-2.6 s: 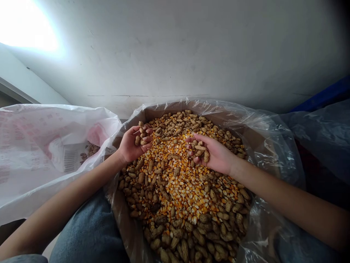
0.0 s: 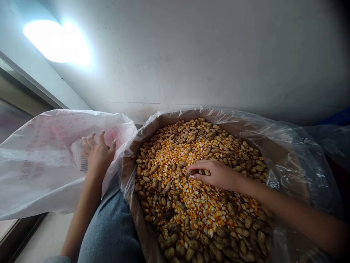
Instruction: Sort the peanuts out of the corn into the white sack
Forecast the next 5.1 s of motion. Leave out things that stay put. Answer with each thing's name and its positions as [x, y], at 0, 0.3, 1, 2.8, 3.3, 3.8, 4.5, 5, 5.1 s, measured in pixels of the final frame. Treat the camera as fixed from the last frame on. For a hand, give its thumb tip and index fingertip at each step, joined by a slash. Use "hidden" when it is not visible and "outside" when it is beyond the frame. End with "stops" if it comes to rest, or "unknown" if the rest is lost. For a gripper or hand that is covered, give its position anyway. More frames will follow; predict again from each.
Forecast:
handful of peanuts: [196, 172] [200, 148] [202, 132] hidden hidden hidden hidden hidden hidden
left hand: [115, 140]/[104, 131] [158, 162]/[164, 156] [152, 150]/[156, 144] unknown
right hand: [193, 175]/[186, 170] [187, 151]/[181, 143] [198, 132]/[194, 133] unknown

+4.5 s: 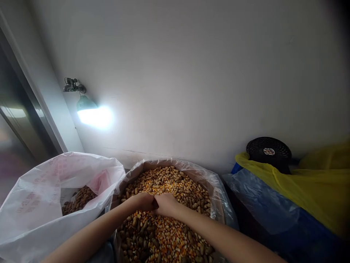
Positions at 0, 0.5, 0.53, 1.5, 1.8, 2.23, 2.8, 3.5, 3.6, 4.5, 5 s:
handful of peanuts: hidden [149, 190] [150, 189] [149, 197] [150, 194] [153, 197] [156, 201] hidden hidden [143, 195] [146, 189]
handful of peanuts: hidden [175, 192] [176, 191] [186, 192] [187, 188] [177, 199] [185, 190] [183, 195] [182, 196] [190, 186] [187, 193]
left hand: [154, 207]/[154, 209] [152, 187]/[151, 192] [152, 186]/[151, 191] [155, 191]/[156, 196] [155, 184]/[157, 190] [163, 205]/[162, 203] [162, 203]/[161, 202] [152, 181]/[150, 189] [149, 191]/[144, 194] [149, 192]/[151, 196] [164, 204]/[162, 202]
right hand: [155, 214]/[156, 206] [167, 186]/[168, 193] [170, 184]/[170, 191] [183, 185]/[181, 190] [186, 178]/[183, 186] [174, 202]/[175, 199] [183, 183]/[182, 188] [181, 199]/[181, 198] [183, 201]/[181, 198] [188, 179]/[186, 184] [181, 186]/[180, 187]

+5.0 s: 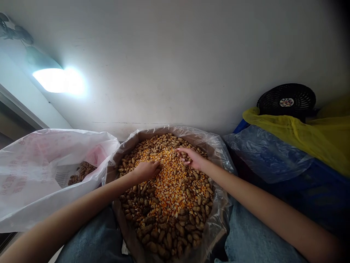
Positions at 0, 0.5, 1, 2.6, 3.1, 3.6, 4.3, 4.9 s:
handful of peanuts: [184, 156] [177, 153] [176, 155] [94, 143] hidden hidden hidden hidden
scoop of peanuts and corn: hidden hidden hidden hidden hidden [162, 140] [162, 153] [164, 161]
left hand: [161, 169]/[159, 167] [143, 143]/[149, 149] [156, 155]/[154, 153] [74, 145]/[75, 140] [140, 156]/[138, 148] [154, 140]/[152, 137] [154, 144]/[160, 144] [164, 167]/[165, 156]
right hand: [178, 150]/[177, 151] [176, 155]/[173, 154] [173, 157]/[171, 158] [87, 131]/[93, 128] [171, 150]/[170, 145] [169, 136]/[170, 134] [172, 147]/[167, 147] [164, 164]/[161, 153]

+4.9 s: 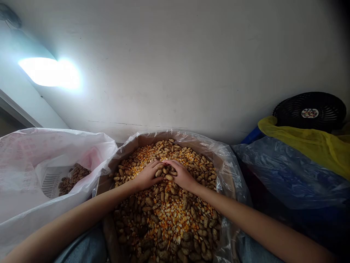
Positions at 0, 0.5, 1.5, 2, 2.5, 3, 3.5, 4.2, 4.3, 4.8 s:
scoop of peanuts and corn: [166, 171] [170, 164] hidden hidden hidden hidden hidden hidden hidden hidden
handful of peanuts: hidden hidden [150, 158] [150, 159] [152, 160] [155, 162] [144, 157] [150, 163] [150, 160] [139, 158]
handful of peanuts: hidden hidden hidden [182, 164] [179, 164] [190, 162] [187, 162] [184, 170] [184, 169] [186, 167]
left hand: [166, 179]/[168, 166] [163, 167]/[165, 159] [154, 157]/[157, 156] [154, 158]/[157, 156] [159, 161]/[159, 161] [161, 165]/[160, 163] [143, 147]/[147, 154] [155, 166]/[155, 166] [155, 162]/[154, 164] [143, 147]/[143, 154]
right hand: [166, 175]/[163, 163] [181, 153]/[174, 155] [183, 155]/[179, 157] [178, 166]/[175, 161] [174, 167]/[179, 168] [183, 153]/[186, 161] [181, 155]/[180, 161] [181, 175]/[177, 173] [180, 173]/[178, 173] [181, 171]/[182, 172]

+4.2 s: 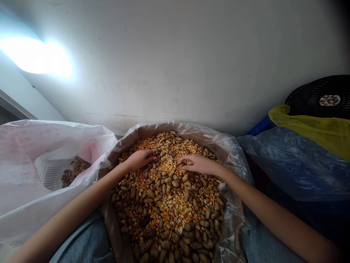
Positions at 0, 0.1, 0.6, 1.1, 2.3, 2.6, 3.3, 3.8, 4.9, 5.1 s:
handful of peanuts: [150, 156] [150, 153] [139, 150] [146, 154] [141, 152] [135, 153] [146, 158] hidden hidden hidden
handful of peanuts: [186, 162] [186, 162] [189, 159] [202, 151] [190, 166] [176, 172] [191, 162] [180, 175] [136, 143] [81, 153]
left hand: [156, 159]/[156, 159] [156, 154]/[155, 156] [143, 139]/[143, 147] [151, 156]/[150, 158] [145, 147]/[146, 150] [140, 141]/[143, 147] [153, 157]/[150, 163] [160, 172]/[163, 169] [68, 151]/[66, 142] [69, 161]/[67, 147]
right hand: [183, 168]/[179, 165] [182, 165]/[180, 165] [183, 164]/[184, 164] [198, 140]/[198, 149] [183, 160]/[180, 162] [173, 177]/[168, 171] [186, 152]/[184, 158] [180, 181]/[171, 175] [123, 148]/[126, 147] [61, 138]/[71, 127]

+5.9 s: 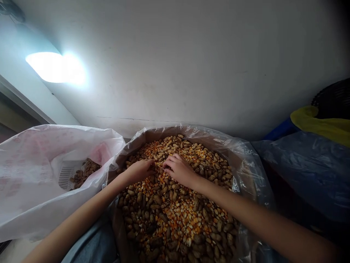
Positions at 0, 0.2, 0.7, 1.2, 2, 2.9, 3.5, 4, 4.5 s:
handful of peanuts: hidden hidden hidden hidden [145, 166] [153, 167] [156, 194] [152, 180] [148, 168]
handful of peanuts: hidden hidden [174, 163] [180, 177] [189, 173] [191, 168] [179, 186] [187, 170] [179, 181]
left hand: [154, 172]/[155, 167] [151, 163]/[156, 165] [164, 172]/[161, 170] [157, 163]/[161, 167] [150, 155]/[151, 157] [155, 166]/[155, 170] [159, 204]/[165, 203] [161, 176]/[162, 179] [151, 164]/[155, 166]
right hand: [164, 169]/[162, 169] [170, 159]/[167, 159] [169, 166]/[171, 165] [174, 185]/[176, 183] [179, 166]/[183, 173] [186, 159]/[187, 168] [175, 195]/[173, 192] [185, 163]/[182, 169] [171, 186]/[169, 185]

